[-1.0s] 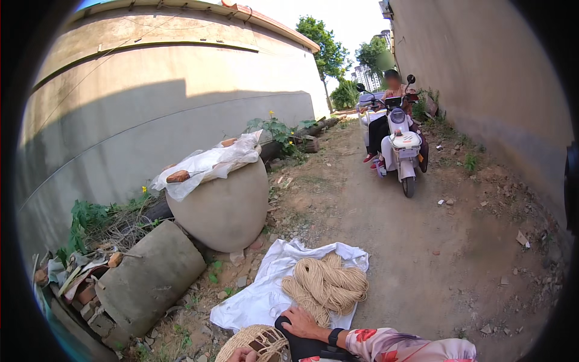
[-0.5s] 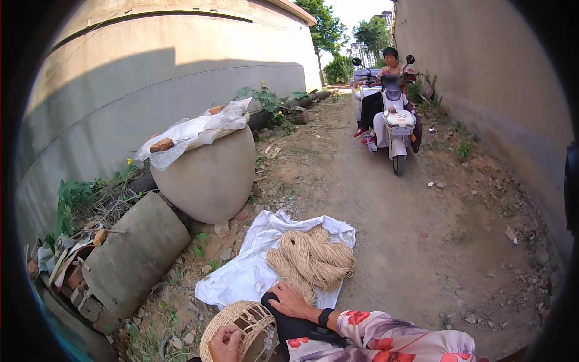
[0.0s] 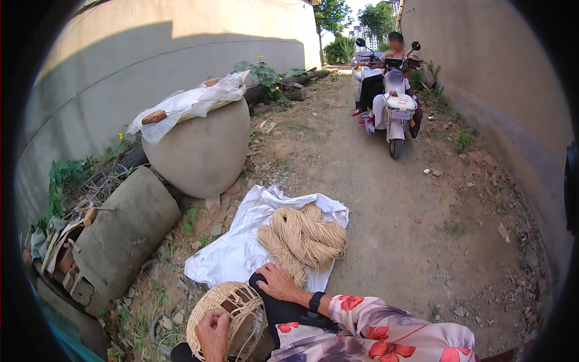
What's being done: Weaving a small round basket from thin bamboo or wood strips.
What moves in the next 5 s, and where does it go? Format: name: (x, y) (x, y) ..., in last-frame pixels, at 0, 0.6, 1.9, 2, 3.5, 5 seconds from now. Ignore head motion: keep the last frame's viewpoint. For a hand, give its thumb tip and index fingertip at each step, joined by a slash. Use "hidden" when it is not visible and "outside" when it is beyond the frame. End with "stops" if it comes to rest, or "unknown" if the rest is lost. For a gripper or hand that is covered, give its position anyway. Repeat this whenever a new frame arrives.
small round woven basket: (229, 322) (228, 325) (208, 331) (210, 331) (227, 317) (225, 312)
loose tan weaving strand: (253, 337) (250, 340) (229, 359) (231, 359) (246, 345) outside
left hand: (223, 315)/(223, 316) (224, 315)/(225, 316) (199, 339)/(194, 329) (202, 340)/(197, 329) (217, 319)/(217, 299) outside/(187, 361)
right hand: (259, 284)/(258, 272) (260, 284)/(260, 272) (217, 331)/(212, 328) (219, 327)/(215, 324) (224, 305)/(225, 305) (234, 271)/(230, 270)

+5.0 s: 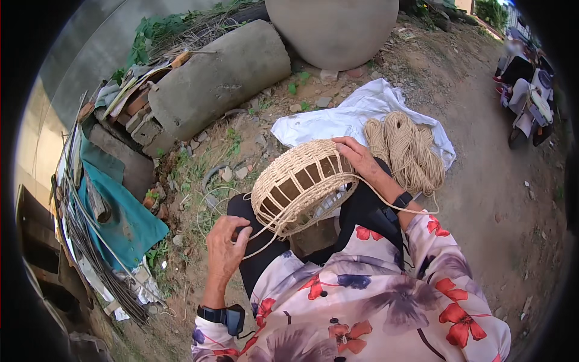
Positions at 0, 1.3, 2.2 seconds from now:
small round woven basket: (303, 186) (293, 188) (291, 191)
loose tan weaving strand: (261, 246) (251, 223) (230, 216)
left hand: (237, 235)/(231, 227) (256, 226)/(245, 206) (225, 226)/(221, 216)
right hand: (337, 147)/(332, 144) (331, 175)/(318, 174) (270, 211)/(246, 169)

